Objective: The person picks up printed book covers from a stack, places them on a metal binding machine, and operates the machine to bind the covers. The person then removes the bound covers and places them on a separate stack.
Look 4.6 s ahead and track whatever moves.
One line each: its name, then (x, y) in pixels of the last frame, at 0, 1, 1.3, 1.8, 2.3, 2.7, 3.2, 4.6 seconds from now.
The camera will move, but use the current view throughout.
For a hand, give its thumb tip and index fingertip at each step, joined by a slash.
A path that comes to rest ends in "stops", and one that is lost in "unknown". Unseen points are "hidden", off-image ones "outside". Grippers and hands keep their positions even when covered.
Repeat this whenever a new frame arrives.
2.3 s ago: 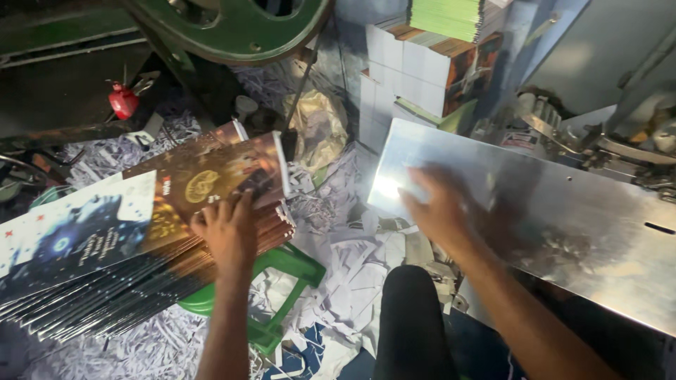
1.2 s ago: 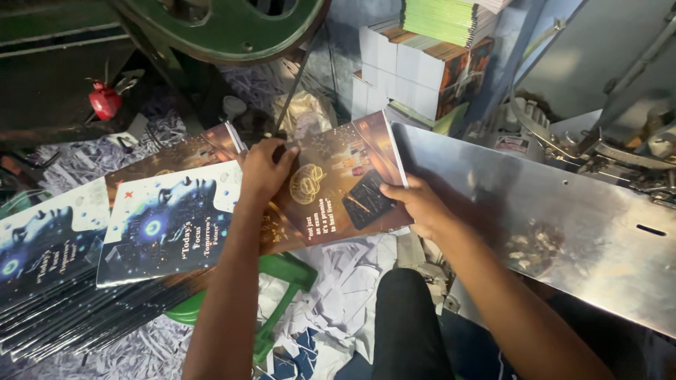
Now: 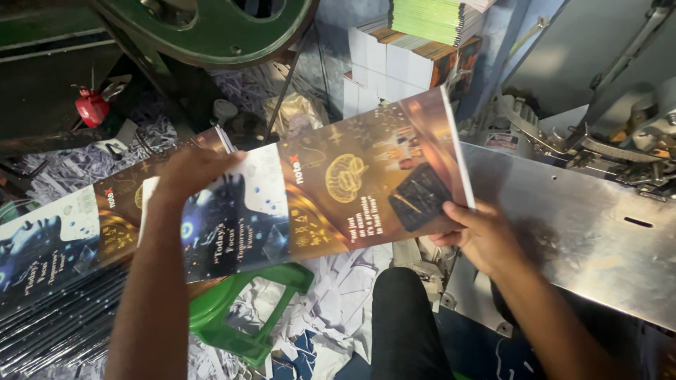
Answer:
brown and blue printed book cover set: (285, 203) (298, 202) (301, 181) (291, 184) (287, 186) (285, 138) (313, 119) (429, 177)
left hand: (238, 158)/(229, 166) (148, 193)/(155, 191) (129, 209)/(154, 215) (102, 169)/(79, 147) (115, 127)/(99, 111) (75, 77)/(87, 75) (179, 40)/(172, 20) (331, 116)/(336, 104)
right hand: (452, 206)/(439, 207) (473, 208)/(459, 208) (476, 198)/(465, 198) (531, 159)/(482, 193) (507, 227)/(486, 231) (475, 208)/(456, 204) (491, 157)/(471, 151) (619, 186)/(616, 208)

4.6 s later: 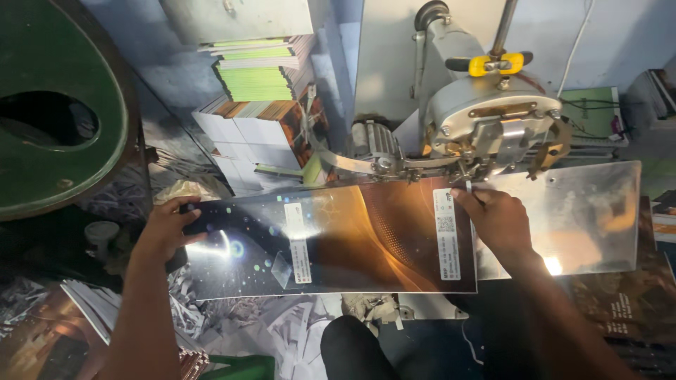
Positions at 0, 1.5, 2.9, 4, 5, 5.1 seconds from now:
brown and blue printed book cover set: (315, 241) (358, 241) (424, 241) (500, 237) (541, 238) (551, 237)
left hand: (199, 215)/(201, 201) (234, 209)/(227, 194) (293, 211)/(283, 196) (355, 216)/(348, 204) (385, 228)/(385, 209) (393, 231)/(395, 209)
right hand: (457, 193)/(466, 207) (504, 208)/(502, 178) (497, 208)/(502, 184) (494, 210)/(499, 180) (482, 214)/(489, 182) (487, 213)/(494, 181)

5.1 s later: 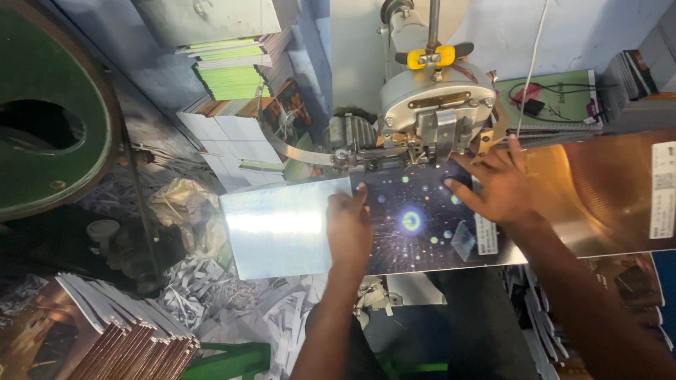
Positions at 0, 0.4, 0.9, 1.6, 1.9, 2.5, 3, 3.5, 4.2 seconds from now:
brown and blue printed book cover set: (509, 206) (525, 204) (543, 199) (578, 200) (577, 200) (660, 197) outside outside (589, 277)
left hand: (364, 209)/(365, 188) (378, 211)/(379, 186) (393, 206)/(394, 182) (422, 210)/(422, 180) (420, 211)/(420, 182) (411, 212)/(411, 188) (412, 216)/(414, 190) stops
right hand: (450, 187)/(457, 156) (465, 185)/(470, 155) (445, 190)/(450, 157) (470, 191)/(476, 159) (475, 193)/(478, 161) (571, 185)/(556, 132) outside (629, 233)/(667, 213) (602, 204)/(646, 186)

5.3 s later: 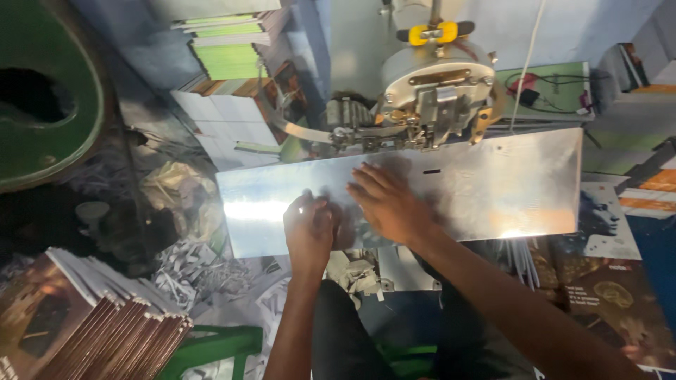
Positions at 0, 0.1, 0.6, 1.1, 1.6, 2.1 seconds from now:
brown and blue printed book cover set: (30, 322) (30, 322) (30, 322) (30, 322) outside outside
left hand: (326, 215)/(321, 202) (322, 216)/(314, 200) (252, 239)/(236, 223) (92, 335)/(10, 334) (63, 346)/(49, 339) (147, 331)/(129, 313)
right hand: (364, 206)/(351, 185) (352, 203)/(338, 180) (318, 197)/(307, 160) (314, 200)/(305, 163) (317, 198)/(307, 162) (217, 255)/(224, 252)

